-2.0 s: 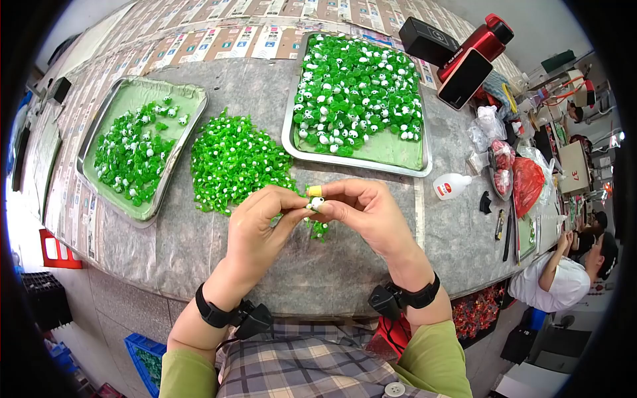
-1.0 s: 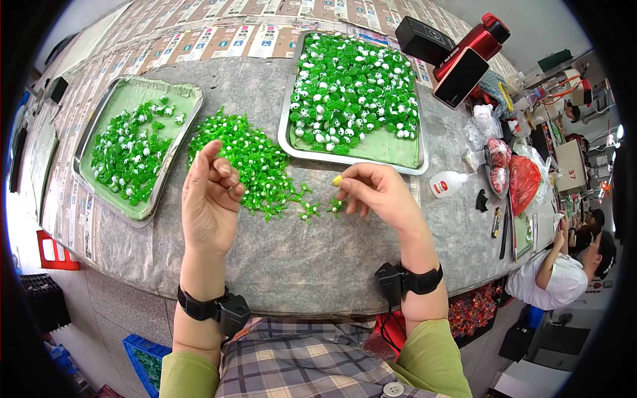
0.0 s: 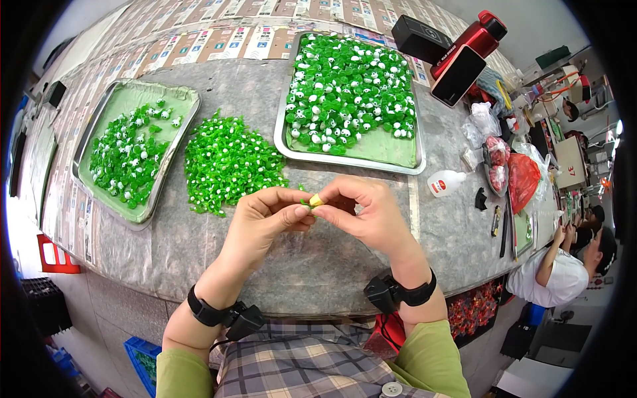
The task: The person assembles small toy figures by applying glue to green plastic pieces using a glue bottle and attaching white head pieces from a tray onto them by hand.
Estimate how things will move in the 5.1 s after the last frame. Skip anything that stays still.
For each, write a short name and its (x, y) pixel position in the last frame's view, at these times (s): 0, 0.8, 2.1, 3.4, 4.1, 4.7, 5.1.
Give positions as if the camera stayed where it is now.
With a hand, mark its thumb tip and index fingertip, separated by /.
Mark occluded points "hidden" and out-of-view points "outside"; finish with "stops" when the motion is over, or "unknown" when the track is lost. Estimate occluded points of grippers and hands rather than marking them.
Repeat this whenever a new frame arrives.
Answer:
white glue bottle with red label: (445, 183) (454, 169) (377, 203) (375, 201) (439, 184) stops
small green plastic piece: (311, 207) (298, 195) (298, 199) (294, 196) (288, 191) (288, 191) (294, 203)
white and green toy head: hidden hidden hidden hidden hidden (337, 146) (319, 197)
left hand: (304, 209)/(310, 198) (285, 196)/(293, 186) (285, 198)/(289, 195) (283, 198)/(284, 187) (277, 192)/(278, 184) (276, 191)/(279, 183) (283, 202)/(286, 192)
right hand: (321, 211)/(321, 204) (451, 168)/(451, 158) (350, 219)/(388, 188) (357, 212)/(387, 186) (436, 188)/(445, 171) (337, 149)/(347, 144) (326, 197)/(325, 185)

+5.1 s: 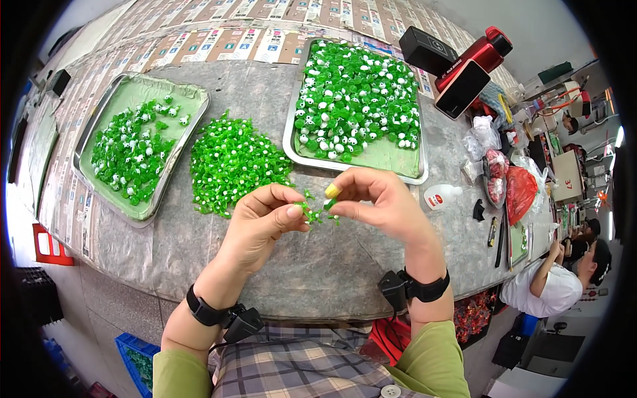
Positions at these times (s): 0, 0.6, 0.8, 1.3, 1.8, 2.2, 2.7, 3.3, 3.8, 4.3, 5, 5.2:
small green plastic piece: (304, 208) (305, 214) (301, 211) (307, 202) (311, 209) (313, 217) (303, 202) hidden hidden hidden hidden hidden
white and green toy head: (329, 203) (317, 210) (314, 208) (329, 202) (320, 211) (321, 217) (310, 199) hidden hidden hidden hidden hidden
small green plastic piece: hidden hidden hidden hidden hidden hidden hidden (336, 216) (320, 201) (312, 298) (331, 219) (331, 218)
left hand: (295, 207)/(297, 197) (296, 210)/(302, 205) (292, 208)/(298, 201) (294, 205)/(296, 196) (305, 212)/(303, 205) (309, 222)/(308, 214) (297, 204)/(294, 198) (230, 164)/(248, 155) (322, 217)/(324, 194) (260, 171)/(277, 165) (324, 223)/(330, 208) (325, 223)/(330, 208)
right hand: (336, 204)/(335, 192) (330, 212)/(324, 201) (326, 211)/(322, 197) (332, 211)/(330, 193) (329, 214)/(323, 199) (331, 217)/(320, 201) (342, 201)/(333, 192) (338, 219)/(343, 210) (327, 211)/(324, 206) (337, 242)/(340, 234) (339, 214)/(338, 207) (343, 214)/(340, 206)

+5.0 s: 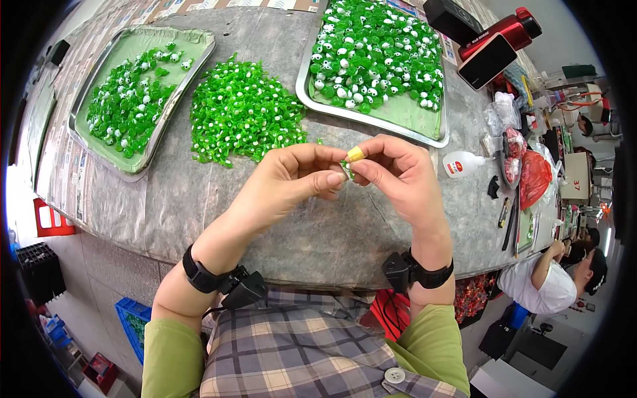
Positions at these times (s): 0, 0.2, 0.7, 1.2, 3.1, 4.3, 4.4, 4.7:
white glue bottle with red label: (462, 164) (462, 164) (462, 164) (487, 144) (439, 173) (461, 165) stops
small green plastic piece: (347, 170) (347, 170) (328, 150) (326, 146) (327, 150) (322, 144) stops
left hand: (339, 174)/(346, 159) (340, 175)/(345, 160) (312, 151)/(314, 145) (311, 149)/(315, 142) (316, 152)/(319, 147) (309, 146)/(311, 138) stops
right hand: (357, 166)/(355, 158) (360, 166)/(357, 158) (515, 165)/(524, 159) (481, 147)/(485, 127) (444, 193)/(454, 156) (460, 165)/(471, 150) (464, 165)/(475, 150) (436, 108)/(441, 98)

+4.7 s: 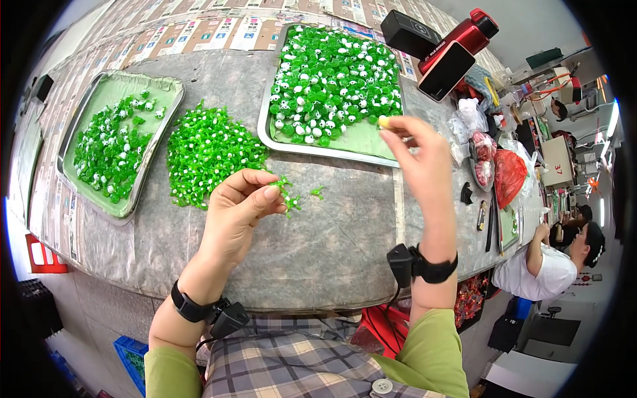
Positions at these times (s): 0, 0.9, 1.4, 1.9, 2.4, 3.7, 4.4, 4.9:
white glue bottle with red label: (428, 182) (428, 183) (428, 183) (428, 183) (428, 183) (428, 183) (432, 170) (416, 188)
small green plastic piece: (281, 185) (292, 197) (289, 195) (293, 203) (299, 209) hidden hidden hidden
small green plastic piece: hidden hidden hidden hidden hidden (305, 216) (283, 201) (282, 191)
left hand: (271, 188)/(273, 179) (281, 197)/(285, 187) (281, 195)/(283, 186) (287, 204)/(288, 196) (295, 213)/(293, 205) (298, 220)/(306, 205) (275, 196)/(275, 188) (271, 191)/(277, 185)
right hand: (392, 134)/(396, 123) (313, 208)/(311, 188) unknown

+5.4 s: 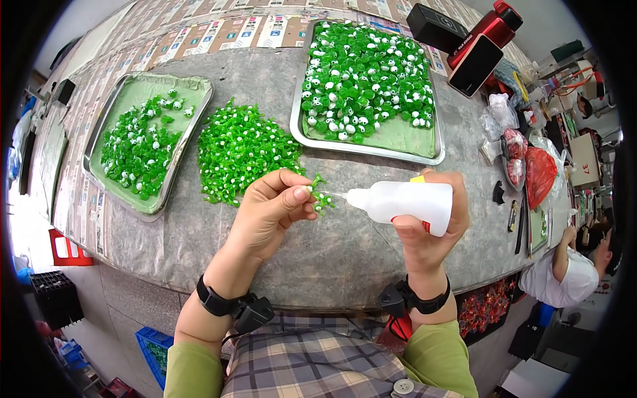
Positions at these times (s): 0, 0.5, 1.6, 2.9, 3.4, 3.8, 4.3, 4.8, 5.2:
white glue bottle with red label: (403, 205) (400, 202) (400, 203) (458, 182) stops
small green plastic piece: (312, 190) (310, 189) (309, 186) (308, 181) (312, 192) (317, 195) (317, 192) (323, 202) (322, 202)
white and green toy head: hidden hidden hidden (378, 127) (352, 170) (330, 197) (331, 192) (332, 201) (331, 199)
left hand: (302, 186)/(304, 185) (299, 188)/(303, 186) (298, 186)/(302, 177) (296, 182)/(300, 176) (300, 191)/(304, 184) (307, 194)/(310, 187) (308, 192)/(309, 185) (317, 207)/(315, 201) (320, 208)/(315, 200)
right hand: (380, 226)/(416, 190) (380, 222)/(416, 187) (380, 219)/(414, 188) (385, 134)/(385, 122) (357, 177)/(360, 161) (337, 205)/(331, 186) (340, 201)/(337, 182) (341, 203)/(331, 184) (339, 201)/(327, 188)

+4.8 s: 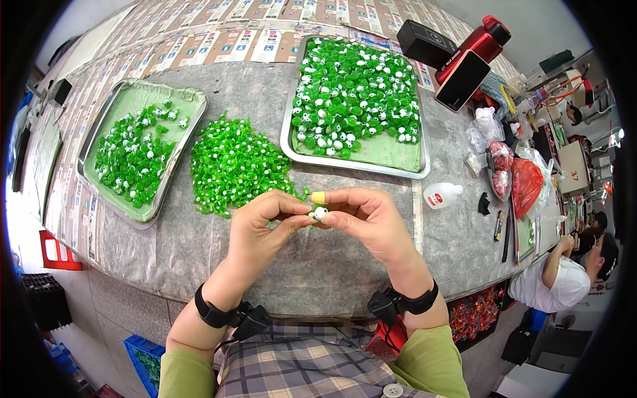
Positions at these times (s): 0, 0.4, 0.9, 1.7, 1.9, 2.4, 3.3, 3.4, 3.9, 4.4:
white glue bottle with red label: (441, 195) (441, 195) (441, 195) (441, 195) (441, 195) (441, 195) (442, 194) (441, 191) (429, 189) (390, 214)
small green plastic piece: hidden hidden hidden (314, 211) (315, 210) (314, 204) (292, 191) (291, 190) (298, 198) (301, 203)
left hand: (306, 219)/(304, 213) (308, 220)/(304, 212) (307, 217)/(304, 208) (295, 199)/(297, 192) (305, 213)/(303, 205) (309, 209)/(309, 203) (282, 189)/(288, 182) (280, 189)/(286, 181) (288, 199)/(293, 191) (291, 200)/(295, 197)
right hand: (329, 215)/(319, 197) (327, 213)/(316, 201) (332, 210)/(321, 196) (327, 219)/(328, 206) (327, 216)/(327, 204) (326, 211)/(328, 198) (441, 199)/(449, 182) (434, 198)/(440, 182) (424, 207)/(439, 167) (361, 239)/(405, 193)

